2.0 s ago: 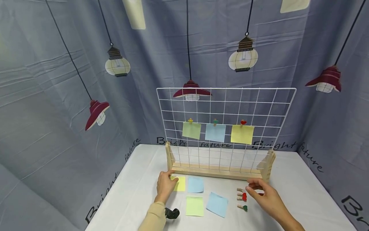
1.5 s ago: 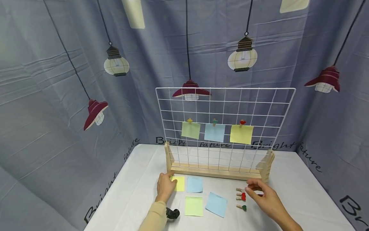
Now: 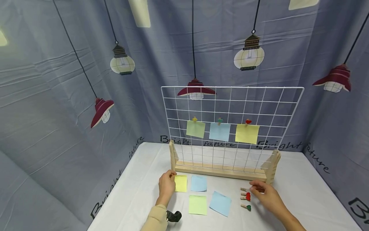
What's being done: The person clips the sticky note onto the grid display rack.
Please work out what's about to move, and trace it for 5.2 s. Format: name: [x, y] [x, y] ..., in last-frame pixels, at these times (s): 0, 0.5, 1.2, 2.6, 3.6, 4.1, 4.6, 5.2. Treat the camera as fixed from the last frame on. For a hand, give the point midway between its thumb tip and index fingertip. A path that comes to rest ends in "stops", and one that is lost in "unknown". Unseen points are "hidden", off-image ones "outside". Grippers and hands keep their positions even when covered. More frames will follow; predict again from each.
small yellow sticky note: [180, 184] [182, 180] [185, 180] [188, 178] [188, 174] [189, 170] [187, 162] [188, 158]
pale wooden mini clothespin: [244, 189] [244, 189] [245, 190] [255, 183] [230, 169] [217, 165] [206, 158] [196, 152]
left hand: [180, 176] [181, 173] [184, 173] [187, 170] [187, 166] [187, 162] [186, 155] [186, 151]
right hand: [255, 186] [256, 188] [253, 189] [262, 181] [235, 167] [223, 163] [212, 157] [202, 150]

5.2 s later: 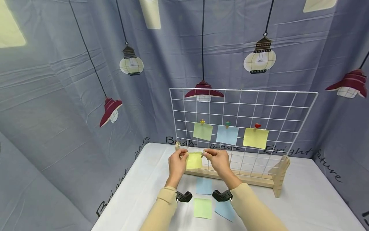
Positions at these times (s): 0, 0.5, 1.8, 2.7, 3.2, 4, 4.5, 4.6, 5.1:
small yellow sticky note: [194, 160] [194, 159] [191, 155] [191, 153] [191, 153] [194, 154] stops
pale wooden mini clothespin: [203, 154] [198, 150] [195, 147] stops
left hand: [193, 153] [192, 151] [191, 148] [192, 148] [191, 148] [195, 153] [197, 161] [197, 161] [201, 169]
right hand: [209, 152] [203, 149] [200, 147] [199, 146] [199, 148] [203, 157] [208, 166] [210, 167] [219, 171]

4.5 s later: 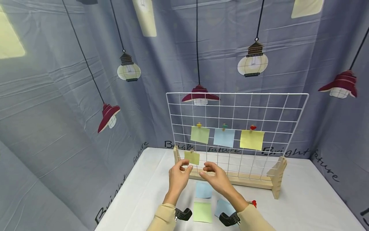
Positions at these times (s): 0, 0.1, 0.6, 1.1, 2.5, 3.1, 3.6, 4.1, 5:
left hand: [195, 163] [196, 164] [199, 172] [202, 176] [203, 195] [202, 199] [202, 202] [201, 205] [200, 201]
right hand: [207, 169] [209, 170] [217, 173] [228, 179] [255, 191] [261, 198] [260, 200] stops

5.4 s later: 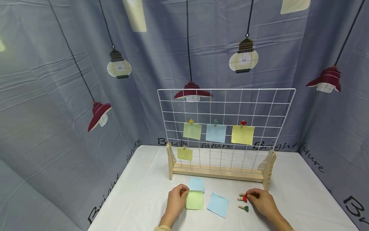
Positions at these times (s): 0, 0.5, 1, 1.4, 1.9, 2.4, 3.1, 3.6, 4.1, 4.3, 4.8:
light green sticky note: [195, 200] [197, 190] [200, 183] [200, 181] [201, 180] [202, 177] [203, 175] [203, 175] [204, 173] [205, 171] [204, 166]
red heart mini clothespin: [244, 195] [244, 195] [246, 193] [246, 187] [244, 183] [242, 178] [228, 171] [220, 168] [214, 167] [214, 164] [211, 158]
left hand: [193, 192] [195, 182] [197, 175] [198, 174] [199, 172] [200, 169] [202, 168] [202, 167] [202, 165] [203, 163] [202, 158]
right hand: [252, 195] [252, 195] [254, 194] [254, 188] [251, 183] [245, 179] [232, 169] [225, 168] [221, 166] [220, 164] [218, 156]

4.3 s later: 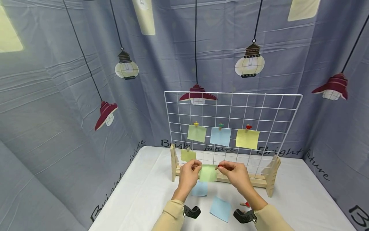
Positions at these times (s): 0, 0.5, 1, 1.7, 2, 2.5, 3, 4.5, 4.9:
light green sticky note: [208, 173] [208, 168] [208, 165] [206, 161] stops
red heart mini clothespin: [217, 167] [215, 161] [214, 158] [211, 154] stops
left hand: [206, 165] [206, 160] [206, 158] [206, 154] [207, 154] [207, 154] [207, 154] [210, 162] [211, 164]
right hand: [224, 167] [222, 160] [221, 158] [218, 153] [217, 153] [215, 153] [214, 152] [220, 160] [221, 163]

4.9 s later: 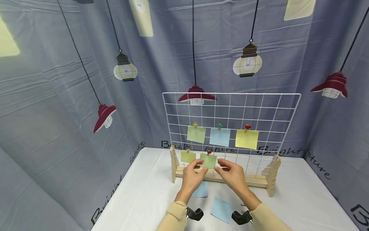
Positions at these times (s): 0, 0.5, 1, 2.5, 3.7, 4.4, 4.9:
left hand: [210, 164] [210, 169] [207, 171] [200, 183] [198, 182] [202, 180] [203, 181]
right hand: [221, 164] [228, 167] [244, 172] [251, 190] [253, 193] [254, 199] [253, 203]

